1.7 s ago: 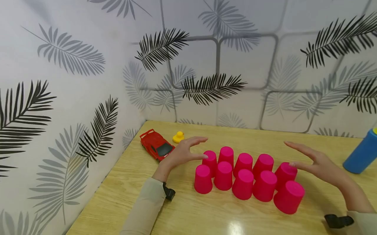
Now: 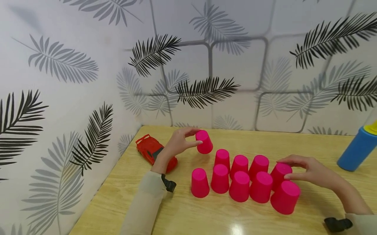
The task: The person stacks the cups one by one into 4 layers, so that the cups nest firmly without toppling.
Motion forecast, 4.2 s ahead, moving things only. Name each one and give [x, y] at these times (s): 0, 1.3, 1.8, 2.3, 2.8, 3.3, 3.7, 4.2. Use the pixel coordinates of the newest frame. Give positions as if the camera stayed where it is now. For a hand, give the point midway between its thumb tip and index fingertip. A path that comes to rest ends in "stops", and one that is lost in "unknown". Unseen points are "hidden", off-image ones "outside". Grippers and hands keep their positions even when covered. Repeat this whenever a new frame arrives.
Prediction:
pink plastic cup: [204, 142] [221, 140] stops
pink plastic cup: [281, 174] [281, 174] [281, 174] [284, 173] [279, 154] [254, 141] [243, 142] [237, 141]
left hand: [201, 136] [220, 133] [220, 131] [213, 129] [199, 146] [197, 170] stops
right hand: [274, 166] [275, 165] [276, 166] [279, 164] [278, 149] [256, 137] [244, 136] [237, 135]

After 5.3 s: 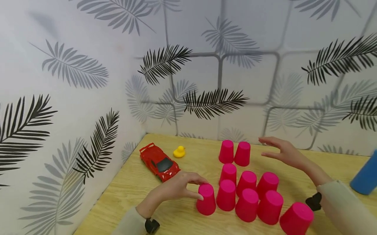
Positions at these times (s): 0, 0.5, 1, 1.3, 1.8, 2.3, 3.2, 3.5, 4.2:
pink plastic cup: [206, 199] [205, 194] [203, 160] [221, 144] [255, 142] [263, 150] [261, 157] stops
left hand: [205, 185] [204, 181] [199, 152] [217, 140] [248, 137] [259, 145] [259, 149] [259, 147] [249, 139]
right hand: [256, 146] [282, 169] [292, 200] [293, 202] [295, 203] stops

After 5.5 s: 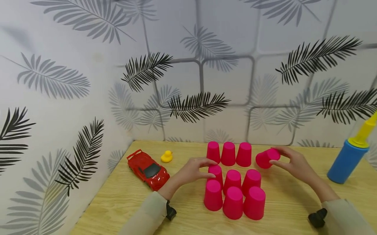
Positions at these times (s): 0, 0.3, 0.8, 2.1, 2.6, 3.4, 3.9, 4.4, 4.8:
pink plastic cup: [216, 174] [216, 174] [215, 173] [209, 163] [211, 138] [220, 136] stops
pink plastic cup: [254, 203] [254, 203] [254, 203] [254, 203] [254, 203] [254, 203] [255, 203] [258, 203] [281, 191]
left hand: [215, 166] [214, 166] [213, 167] [204, 153] [207, 132] [218, 129] [220, 128] [215, 127] [205, 136]
right hand: [266, 153] [261, 152] [258, 148] [266, 153] [262, 172] [254, 191] [253, 191] [258, 190] [280, 180]

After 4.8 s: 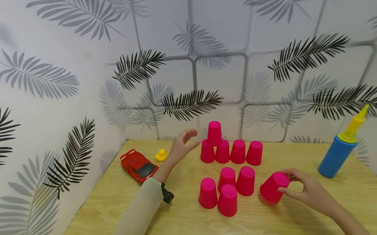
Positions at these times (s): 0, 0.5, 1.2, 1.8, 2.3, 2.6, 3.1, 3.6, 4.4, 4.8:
pink plastic cup: [208, 193] [208, 193] [208, 193] [208, 193] [207, 192] [203, 186] [203, 156] [221, 133] [234, 134] [233, 134]
pink plastic cup: [274, 187] [277, 155] [255, 134] [251, 134] stops
left hand: [199, 134] [200, 159] [206, 179] [206, 180] [206, 180] [202, 173] [198, 147] [215, 128] [234, 130] [233, 129]
right hand: [272, 176] [278, 151] [255, 129] [249, 127] [254, 129] [260, 136] [253, 156] [243, 168] stops

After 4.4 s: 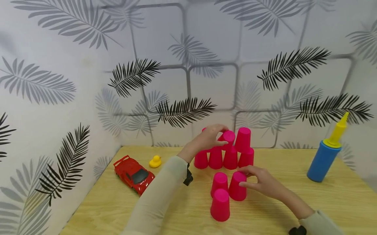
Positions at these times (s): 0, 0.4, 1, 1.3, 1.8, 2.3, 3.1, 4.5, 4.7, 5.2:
pink plastic cup: [238, 186] [238, 186] [238, 186] [238, 186] [240, 186] [247, 161] [224, 118] [211, 121] [216, 123] [216, 123]
left hand: [226, 136] [226, 134] [224, 131] [223, 131] [219, 125] [207, 144] [218, 174] stops
right hand: [236, 174] [235, 174] [235, 174] [235, 174] [238, 174] [250, 155] [229, 114] [216, 112] [220, 112] [230, 133]

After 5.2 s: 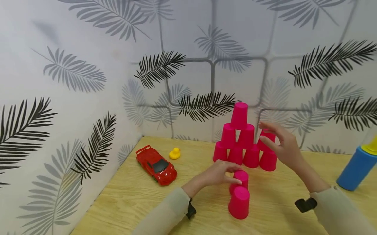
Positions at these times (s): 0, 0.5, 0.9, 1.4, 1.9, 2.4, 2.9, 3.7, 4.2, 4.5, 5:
pink plastic cup: [240, 180] [241, 153] [246, 120] [260, 111] [265, 115] [265, 117] [263, 115] stops
pink plastic cup: [239, 202] [239, 202] [239, 202] [239, 202] [239, 202] [239, 202] [239, 204] [247, 196] [263, 164] [271, 138] [275, 113]
left hand: [239, 172] [237, 145] [240, 115] [256, 106] [264, 111] [263, 111] [260, 109] [246, 99] [220, 113] [219, 129] [220, 143]
right hand: [255, 130] [260, 165] [255, 182] [247, 191] [245, 194] [243, 196] [242, 195] [250, 188] [263, 160] [269, 138] [273, 115]

